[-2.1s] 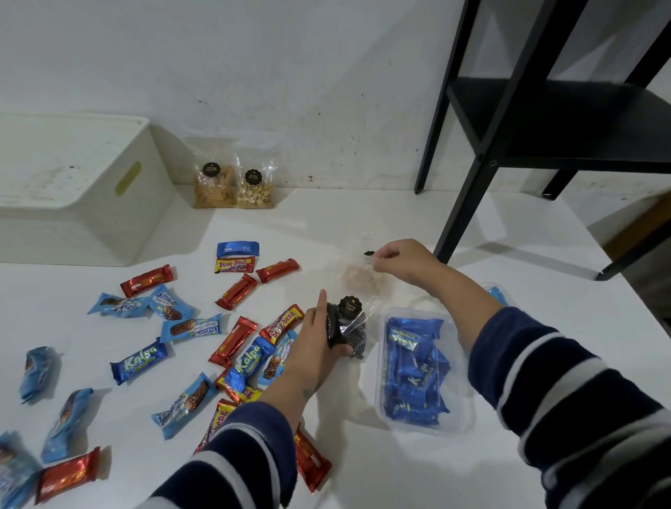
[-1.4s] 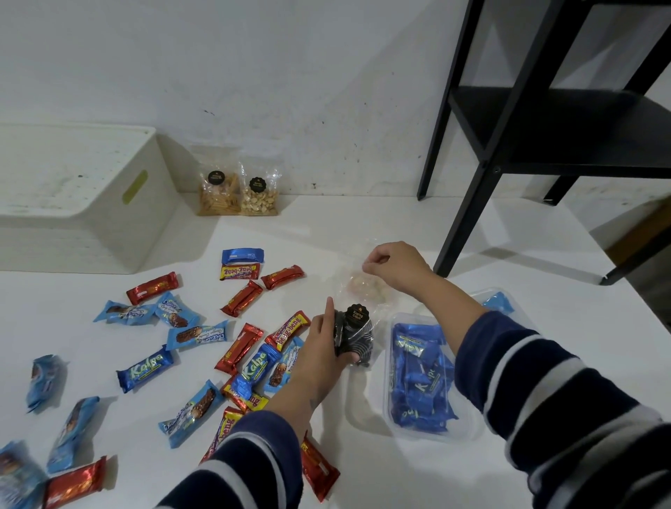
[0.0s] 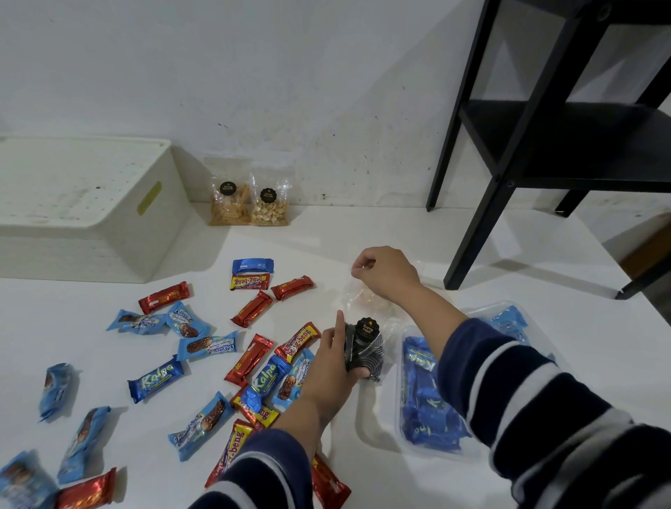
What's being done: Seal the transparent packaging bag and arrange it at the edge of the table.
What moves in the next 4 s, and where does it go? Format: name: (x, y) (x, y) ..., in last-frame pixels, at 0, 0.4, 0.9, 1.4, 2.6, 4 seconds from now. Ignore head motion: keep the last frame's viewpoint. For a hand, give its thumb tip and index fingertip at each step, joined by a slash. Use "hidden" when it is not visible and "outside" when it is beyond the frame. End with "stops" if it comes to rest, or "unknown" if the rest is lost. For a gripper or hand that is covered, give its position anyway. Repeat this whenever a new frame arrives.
clear bag of dark cookies: (366, 344) (365, 342) (369, 353) (370, 353) (350, 299) (310, 207)
left hand: (369, 364)/(339, 306) (368, 365)/(336, 307) (373, 280)/(374, 291) (370, 294)/(372, 305) (347, 298)/(323, 258) (305, 295)/(290, 263)
right hand: (358, 270)/(352, 273) (394, 280)/(392, 285) (397, 289)/(384, 289) (386, 294)/(386, 300) (369, 304)/(359, 263) (339, 225)/(328, 209)

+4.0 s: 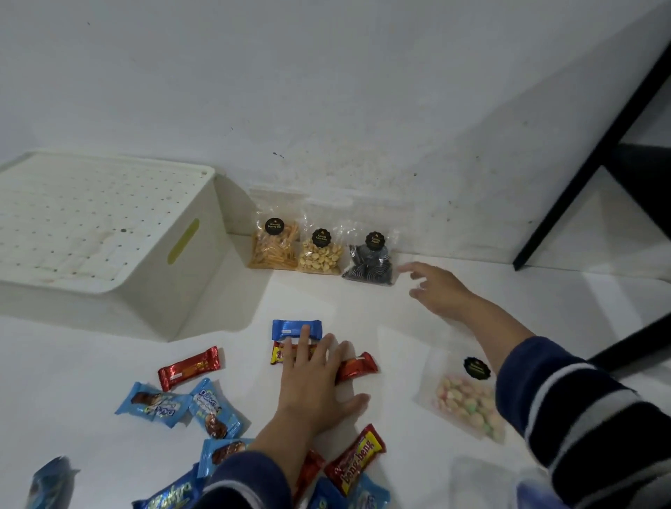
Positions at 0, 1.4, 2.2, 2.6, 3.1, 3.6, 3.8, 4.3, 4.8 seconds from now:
clear bag of pastel snacks: (467, 394) (468, 447) (458, 481) (457, 493) (459, 502) (460, 501) (458, 499) stops
left hand: (368, 390)/(348, 336) (441, 461)/(460, 413) (429, 494)/(449, 442) (431, 504)/(449, 452) outside/(449, 459) outside/(452, 460) outside/(450, 457) outside/(453, 459) (431, 508)/(455, 461)
right hand: (413, 291)/(398, 267) (540, 387)/(510, 382) (507, 423)/(501, 431) (494, 434)/(491, 439) (485, 433)/(480, 443) (477, 425)/(468, 425) (478, 419)/(465, 421) (472, 419)/(456, 414) (455, 410)/(444, 405)

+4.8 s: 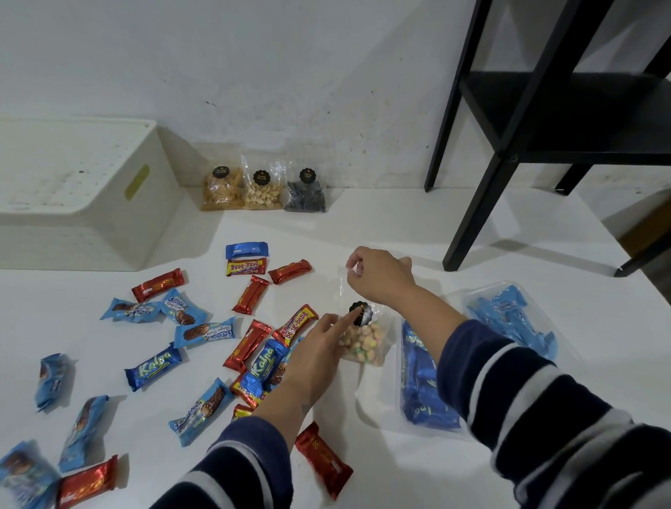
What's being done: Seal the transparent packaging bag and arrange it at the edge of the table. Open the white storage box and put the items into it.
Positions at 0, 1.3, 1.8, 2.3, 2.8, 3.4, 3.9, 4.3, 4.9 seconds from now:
clear bag of pastel snacks: (363, 332) (360, 328) (358, 329) (359, 328) (351, 291) (352, 196) (350, 189) stops
left hand: (344, 338)/(357, 304) (343, 332)/(355, 304) (360, 274)/(361, 280) (369, 294)/(359, 280) (336, 288)/(328, 250) (367, 305)/(340, 257) (364, 302)/(340, 254) (347, 303)/(341, 261) (202, 316)/(216, 303)
right hand: (353, 269)/(348, 269) (404, 274)/(387, 276) (382, 286)/(377, 284) (375, 269)/(372, 276) (371, 288)/(353, 251) (368, 193)/(359, 162) (365, 186)/(360, 164) (353, 242)/(349, 232) (226, 324)/(251, 295)

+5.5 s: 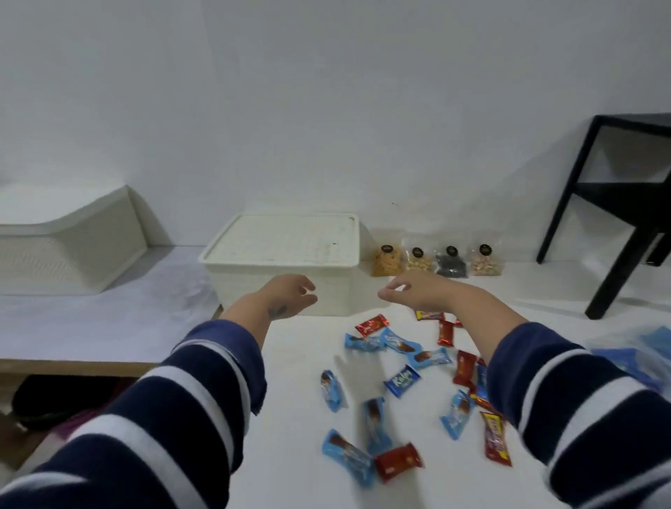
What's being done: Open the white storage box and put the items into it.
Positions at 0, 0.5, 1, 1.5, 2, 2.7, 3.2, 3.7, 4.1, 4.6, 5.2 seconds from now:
white perforated box lid: (286, 239) (286, 239) (295, 248) (285, 225) (229, 298) (229, 358) (223, 346) stops
left hand: (315, 296)/(311, 288) (242, 257)/(241, 247) (249, 240)/(229, 232) (236, 223)/(213, 211) (162, 308)/(145, 281) (180, 363)/(163, 343) (185, 350)/(179, 330) (283, 323)/(286, 308) (381, 303)/(378, 294) (388, 262)/(378, 250) (383, 264)/(372, 244)
right hand: (375, 292)/(384, 290) (331, 259)/(345, 256) (325, 237)/(351, 229) (317, 218)/(344, 216) (269, 304)/(304, 277) (270, 361)/(300, 338) (273, 351)/(295, 333) (340, 337)/(358, 325) (410, 302)/(417, 296) (425, 259)/(424, 249) (428, 258)/(422, 242)

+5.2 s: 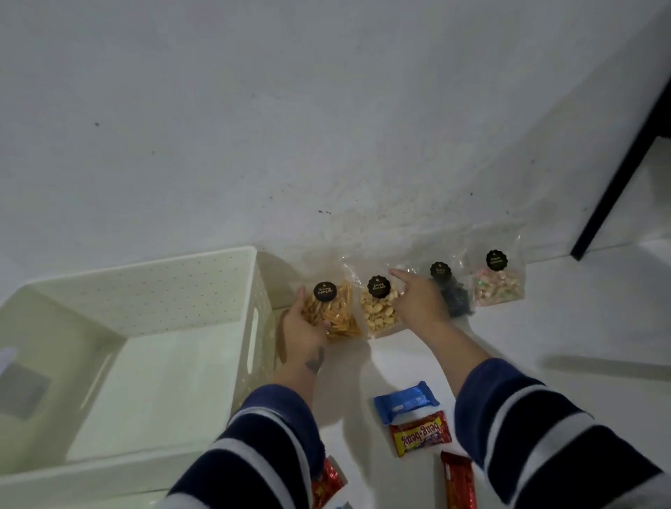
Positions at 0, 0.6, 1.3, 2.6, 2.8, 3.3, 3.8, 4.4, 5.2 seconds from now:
clear bag of dark cookies: (449, 289) (449, 289) (449, 289) (449, 289) (449, 289) (447, 290) (438, 293) (323, 234) (179, 329)
clear bag of pastel snacks: (498, 278) (498, 278) (498, 278) (498, 278) (498, 278) (495, 278) (493, 284) (421, 212) (205, 319)
clear bag of orange stick snacks: (330, 309) (251, 238) (92, 346) (98, 348) stops
clear bag of pale nuts: (382, 304) (334, 221) (147, 331) (154, 344) stops
left hand: (325, 327)/(301, 288) (243, 257)/(198, 201) (73, 362)/(44, 306) (287, 284)/(298, 261) (387, 296)/(390, 274) (443, 293)/(426, 271) (430, 307)/(416, 274) (307, 256)/(279, 205) (152, 347)/(146, 301)
right hand: (404, 300)/(389, 267) (367, 214)/(353, 161) (161, 330)/(160, 293) (343, 292)/(341, 274) (451, 298)/(439, 282) (517, 270)/(504, 252) (517, 268)/(502, 251) (438, 194)/(431, 158) (221, 302)/(223, 289)

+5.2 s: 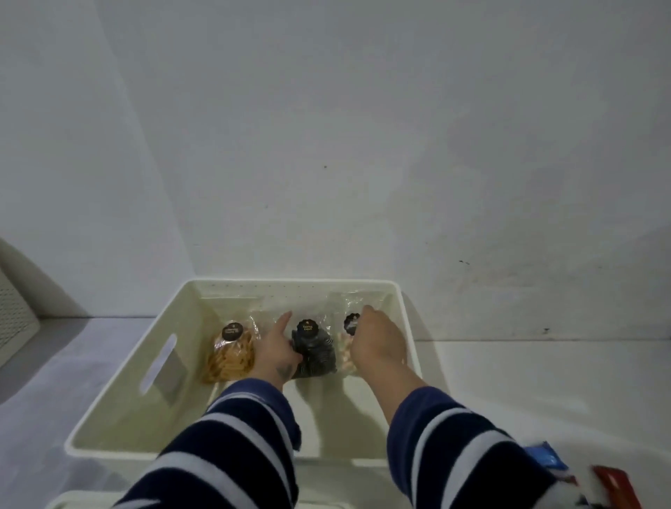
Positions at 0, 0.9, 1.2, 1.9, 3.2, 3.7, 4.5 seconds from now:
clear bag of dark cookies: (311, 345) (327, 364) stops
clear bag of pastel snacks: (351, 341) (366, 354) stops
left hand: (296, 358)/(288, 314) (353, 346)/(351, 321) (576, 471)/(544, 421) outside outside outside outside
right hand: (372, 329)/(366, 316) (430, 337)/(410, 311) outside outside outside outside outside

